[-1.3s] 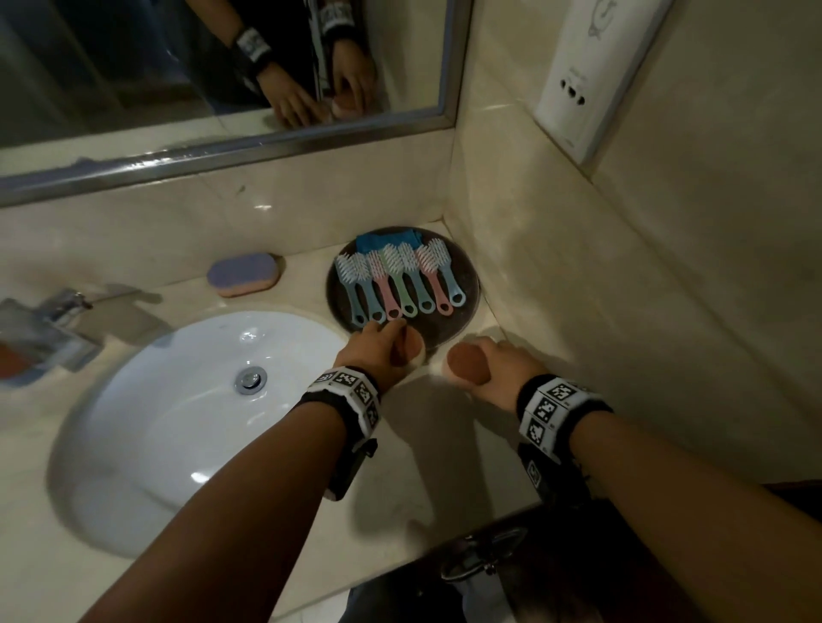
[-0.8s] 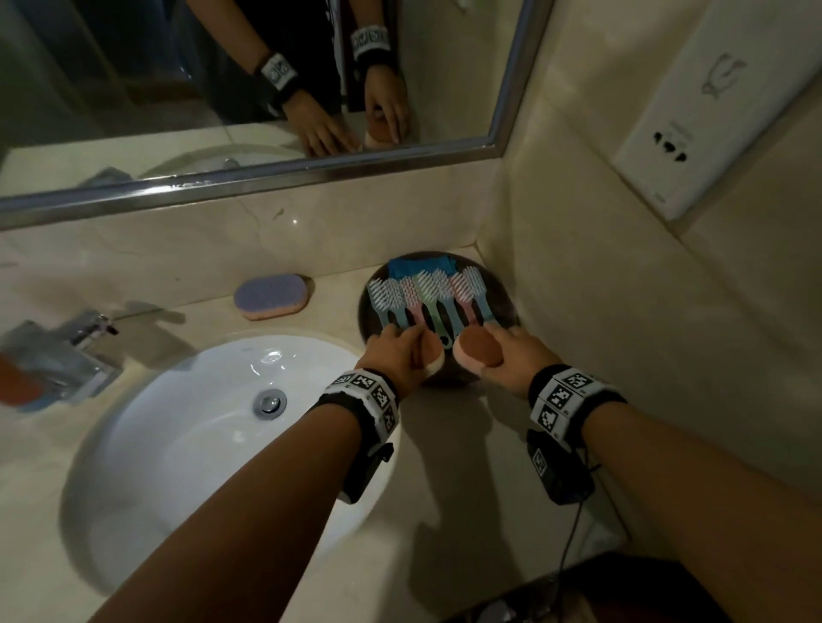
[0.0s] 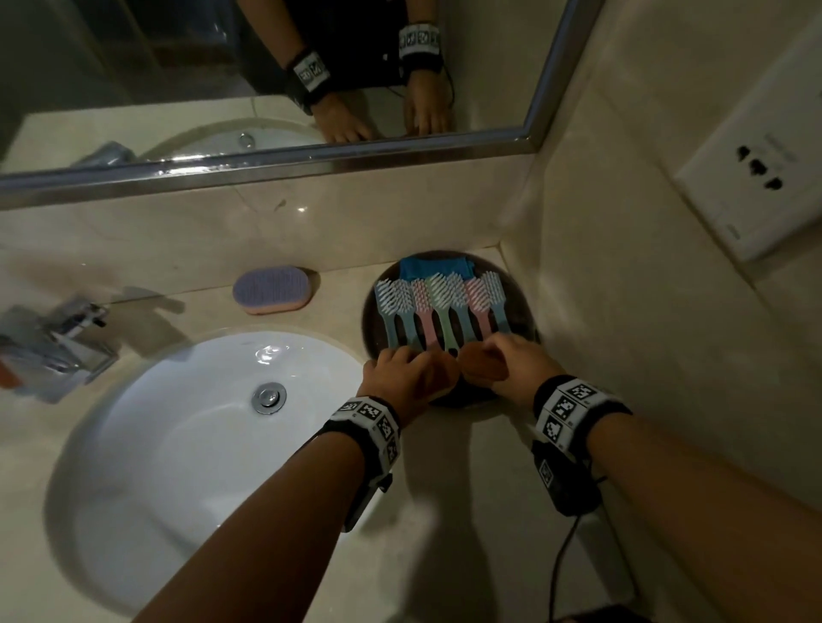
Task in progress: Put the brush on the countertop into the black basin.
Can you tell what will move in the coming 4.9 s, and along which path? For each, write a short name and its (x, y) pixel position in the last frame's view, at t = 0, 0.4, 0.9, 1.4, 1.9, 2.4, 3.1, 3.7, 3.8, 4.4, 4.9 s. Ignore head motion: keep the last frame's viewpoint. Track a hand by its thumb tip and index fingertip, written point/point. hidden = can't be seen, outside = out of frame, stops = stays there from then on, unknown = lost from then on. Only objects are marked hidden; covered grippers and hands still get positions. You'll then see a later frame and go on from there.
brown and cream oval sponge brush: (435, 372) (438, 364) (437, 371) (434, 373) (422, 385) stops
brown and blue oval sponge brush: (5, 375) (5, 375) (5, 375) (5, 375) (5, 375) (5, 375) (5, 375) (5, 375) outside (31, 363) (37, 377)
purple and pink oval sponge brush: (272, 289) (272, 289) (272, 289) (272, 289) (272, 289) (272, 289) (272, 289) (272, 289) (272, 289) (268, 292) (257, 306)
left hand: (434, 395)/(431, 353) (426, 376)/(433, 341) (432, 384)/(433, 354) (417, 383)/(433, 351) (351, 384)/(354, 332) (184, 474)/(162, 397) outside (9, 409)/(18, 353) outside/(26, 350) (35, 353)/(38, 335) (27, 404)/(15, 354)
right hand: (488, 385)/(482, 348) (503, 371)/(479, 333) (486, 378)/(475, 338) (492, 380)/(478, 334) (445, 372)/(437, 322) (334, 424)/(308, 359) (123, 367)/(117, 314) (207, 349)/(208, 303) (219, 338)/(215, 296) (249, 324)/(243, 282) (224, 330)/(243, 289)

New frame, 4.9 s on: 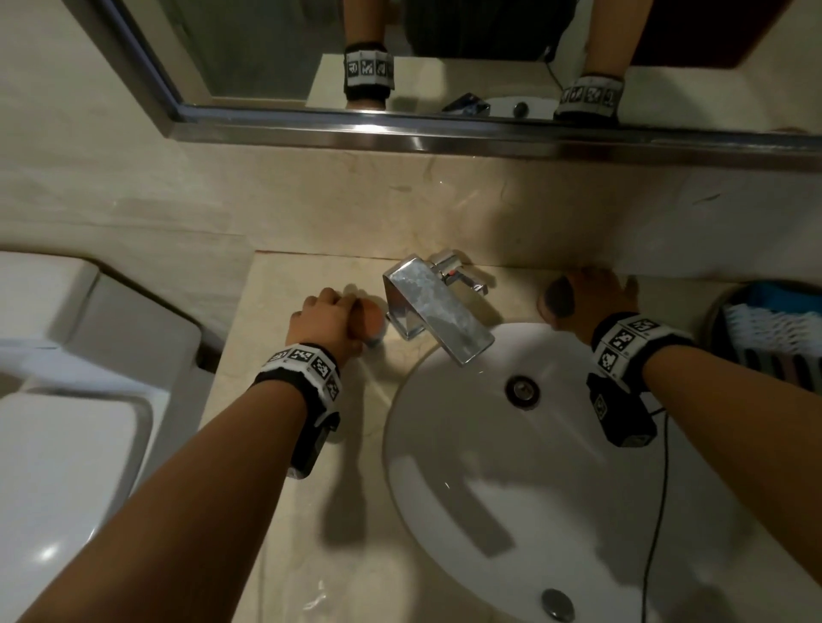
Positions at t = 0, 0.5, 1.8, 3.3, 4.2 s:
brown and blue oval sponge brush: (352, 320) (346, 297) outside outside outside
purple and pink oval sponge brush: (572, 299) (591, 295) outside outside outside
left hand: (363, 348)/(351, 295) (368, 331)/(340, 261) outside outside outside
right hand: (548, 320)/(566, 278) (553, 329)/(577, 282) outside outside outside

